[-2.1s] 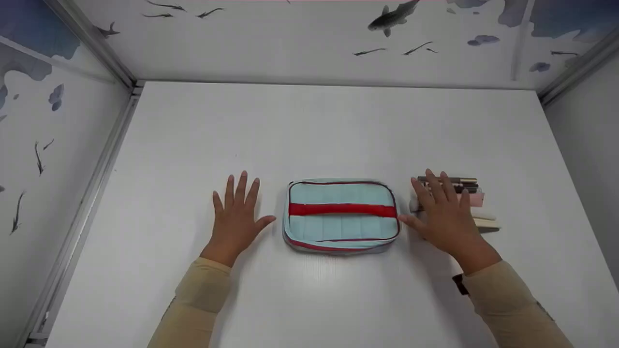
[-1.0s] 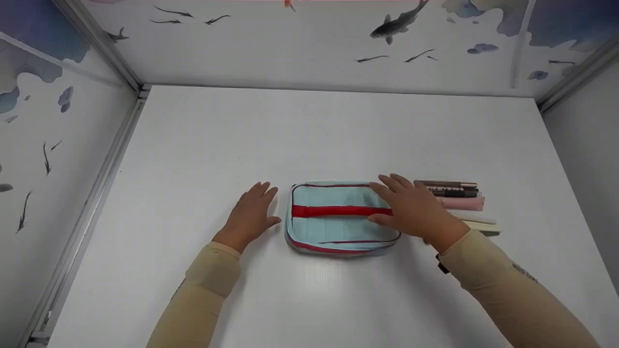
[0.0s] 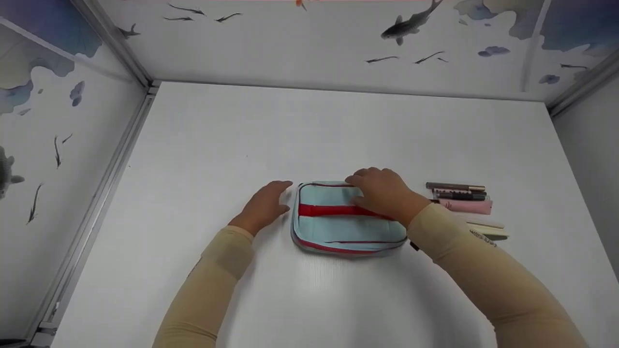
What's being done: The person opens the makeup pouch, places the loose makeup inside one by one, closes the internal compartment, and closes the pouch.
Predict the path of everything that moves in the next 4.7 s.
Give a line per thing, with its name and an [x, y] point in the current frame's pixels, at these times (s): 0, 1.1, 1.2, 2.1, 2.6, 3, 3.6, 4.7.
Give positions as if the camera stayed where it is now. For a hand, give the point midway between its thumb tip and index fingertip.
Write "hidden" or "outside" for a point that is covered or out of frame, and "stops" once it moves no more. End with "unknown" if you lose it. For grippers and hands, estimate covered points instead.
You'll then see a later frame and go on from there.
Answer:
left hand: [294, 197] [304, 191] [305, 190] [311, 186] [307, 190] [304, 190] [296, 201] [299, 211]
right hand: [353, 193] [341, 187] [341, 187] [341, 189] [340, 192] [343, 191] [343, 192] [365, 185]

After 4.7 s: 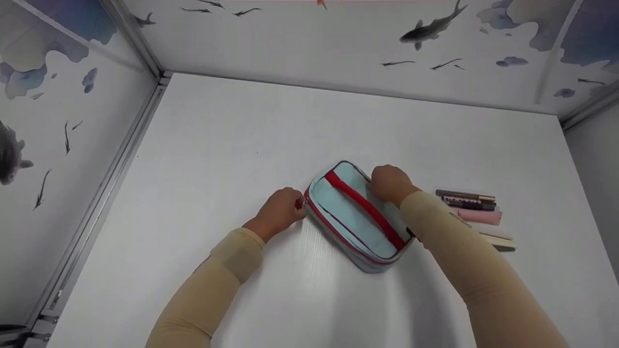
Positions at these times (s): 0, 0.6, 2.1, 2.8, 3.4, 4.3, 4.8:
light blue makeup pouch with red handle and lining: [360, 215] [358, 219] [355, 202] [356, 198] [347, 192] [354, 178] [352, 177]
left hand: [308, 212] [306, 203] [325, 214] [323, 229] [304, 201] [315, 214] [315, 214]
right hand: [375, 189] [381, 198] [389, 191] [390, 189] [383, 195] [389, 182] [387, 184]

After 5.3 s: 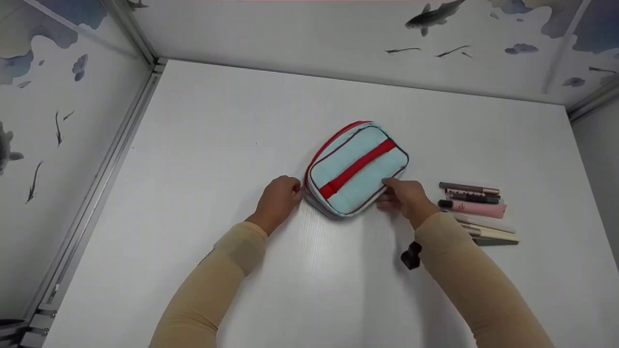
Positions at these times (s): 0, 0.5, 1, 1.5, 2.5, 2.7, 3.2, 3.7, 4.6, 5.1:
left hand: [305, 193] [309, 197] [323, 215] [331, 215] [347, 213] [345, 213] [342, 216] [325, 214] [307, 149] [310, 157]
right hand: [387, 184] [388, 187] [391, 185] [386, 180] [376, 184] [376, 182] [375, 182] [373, 184] [363, 193] [363, 193]

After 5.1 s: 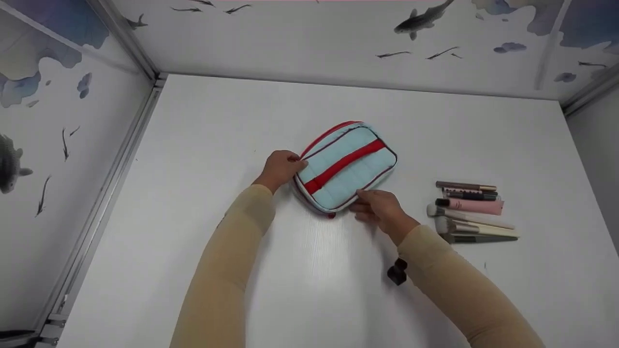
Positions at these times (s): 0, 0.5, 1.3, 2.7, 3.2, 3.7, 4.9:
light blue makeup pouch with red handle and lining: [344, 167] [345, 174] [344, 182] [348, 196] stops
left hand: [308, 162] [312, 179] [324, 206] [366, 240] [314, 218] [290, 173] [311, 161]
right hand: [360, 195] [369, 196] [379, 191] [382, 180] [405, 192] [411, 215] [391, 229]

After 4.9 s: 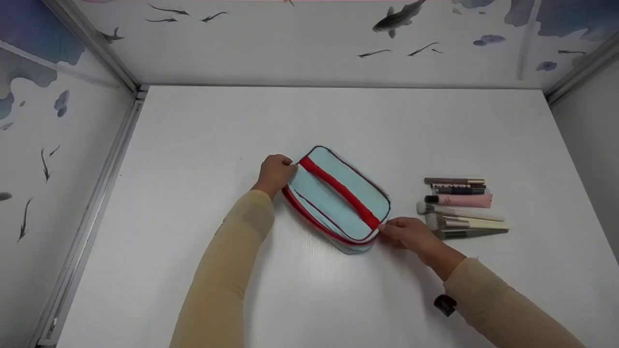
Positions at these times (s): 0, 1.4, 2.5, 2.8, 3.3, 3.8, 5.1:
left hand: [298, 166] [289, 200] [289, 212] [287, 210] [279, 211] [283, 208] [285, 194]
right hand: [381, 229] [392, 209] [391, 203] [394, 201] [400, 206] [397, 204] [397, 195]

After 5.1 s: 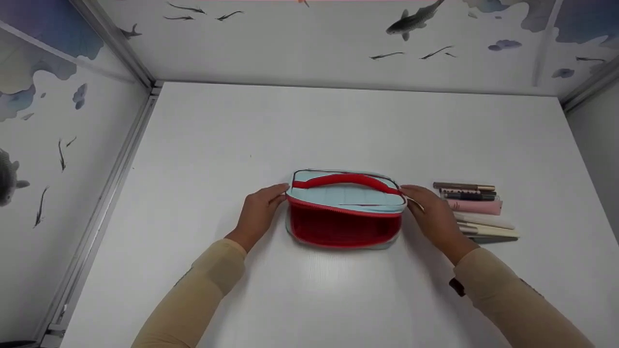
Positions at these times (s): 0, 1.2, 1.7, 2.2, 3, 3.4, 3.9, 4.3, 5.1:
light blue makeup pouch with red handle and lining: [345, 208] [346, 191] [345, 188] [346, 187] [347, 195] stops
left hand: [293, 193] [298, 152] [301, 147] [302, 146] [303, 151] [304, 154] [303, 154] [303, 156] [302, 163]
right hand: [405, 198] [404, 165] [403, 161] [401, 158] [398, 164] [398, 167] [399, 166] [403, 166] [441, 204]

